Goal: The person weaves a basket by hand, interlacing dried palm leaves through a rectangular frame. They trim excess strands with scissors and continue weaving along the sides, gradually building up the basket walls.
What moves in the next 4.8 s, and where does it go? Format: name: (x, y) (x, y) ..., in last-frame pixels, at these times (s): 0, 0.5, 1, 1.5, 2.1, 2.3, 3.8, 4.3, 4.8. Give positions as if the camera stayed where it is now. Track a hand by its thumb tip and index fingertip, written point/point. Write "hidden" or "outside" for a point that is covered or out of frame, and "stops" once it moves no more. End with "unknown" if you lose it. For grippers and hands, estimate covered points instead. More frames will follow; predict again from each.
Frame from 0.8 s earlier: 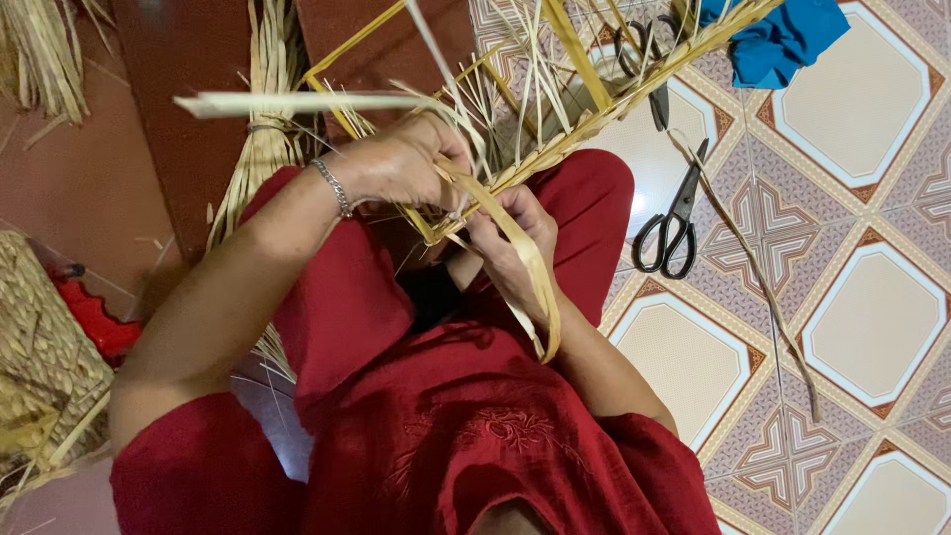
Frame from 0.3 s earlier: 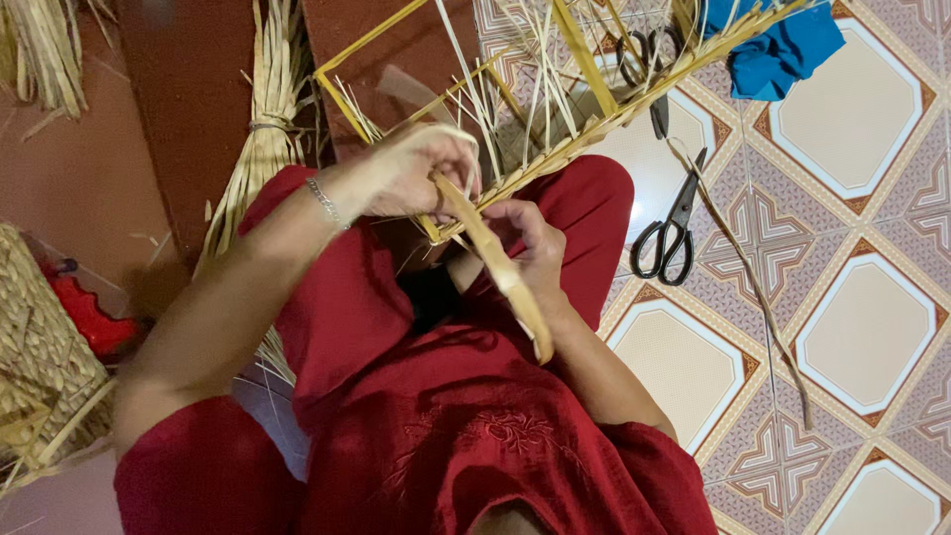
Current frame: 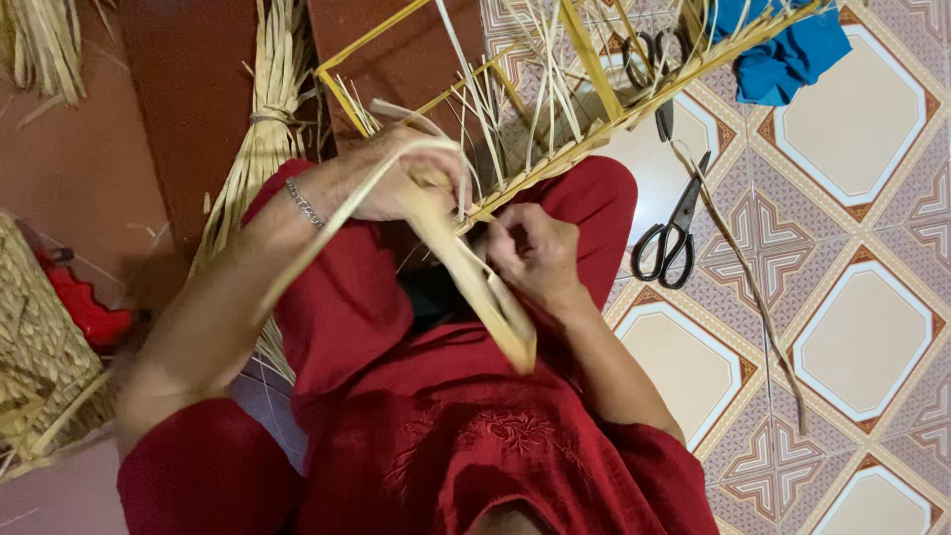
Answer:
wide dried palm leaf strip: (498, 320) (580, 261) (575, 265) (565, 250) (549, 345) (592, 340) (498, 253) (482, 338) (472, 356)
thin dried palm leaf strip: (357, 198) (364, 249) (386, 261) (432, 170) (405, 248) (383, 247) (272, 225) (429, 153) (437, 168)
left hand: (453, 213)/(464, 202) (437, 209)/(461, 209) (452, 256)/(468, 222) (463, 213)/(459, 219) (466, 222)/(461, 215) (473, 224)/(473, 215) (458, 199)/(471, 182) (444, 145)/(451, 154) (455, 209)/(460, 199)
right hand: (497, 227)/(507, 227) (674, 298)/(683, 306) (598, 261)/(608, 235) (501, 221)/(522, 222) (588, 401)/(569, 384) (700, 437)/(660, 446) (524, 254)/(515, 288) (486, 221)/(496, 223) (475, 225)/(491, 231)

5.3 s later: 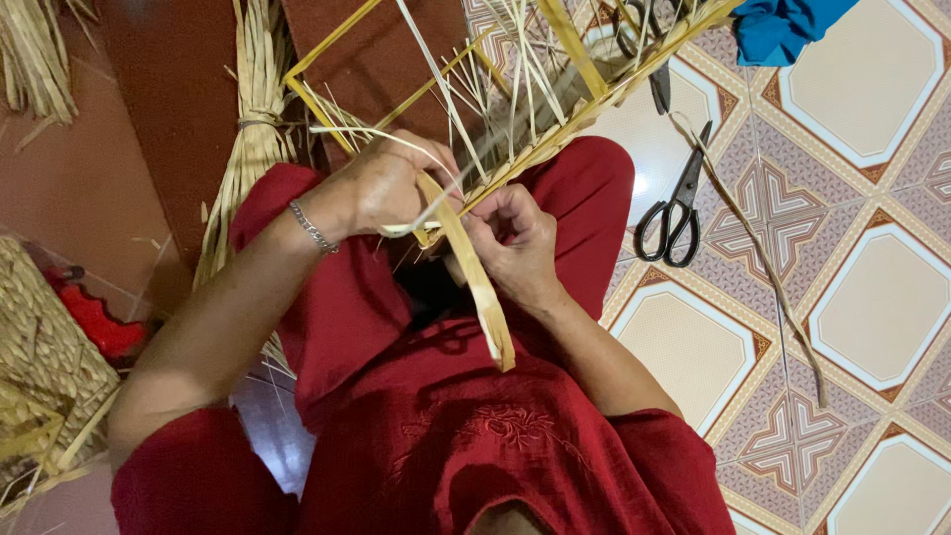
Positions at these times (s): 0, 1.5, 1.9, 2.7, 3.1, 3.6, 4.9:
wide dried palm leaf strip: (493, 320) (553, 239) (554, 221) (672, 245) (706, 266) (721, 311) (513, 276)
thin dried palm leaf strip: (438, 201) (491, 176) (427, 153) (425, 169) (518, 212) (377, 284) (454, 216)
left hand: (454, 207)/(455, 199) (452, 230)/(451, 199) (454, 215)/(446, 212) (419, 195)/(452, 172) (449, 193)/(464, 165) (421, 186)/(429, 174) (438, 175)/(438, 165)
right hand: (467, 216)/(482, 214) (569, 241)/(569, 214) (526, 220)/(538, 223) (822, 320)/(836, 293) (932, 375)/(949, 334) outside/(932, 371) (494, 199)/(499, 195)

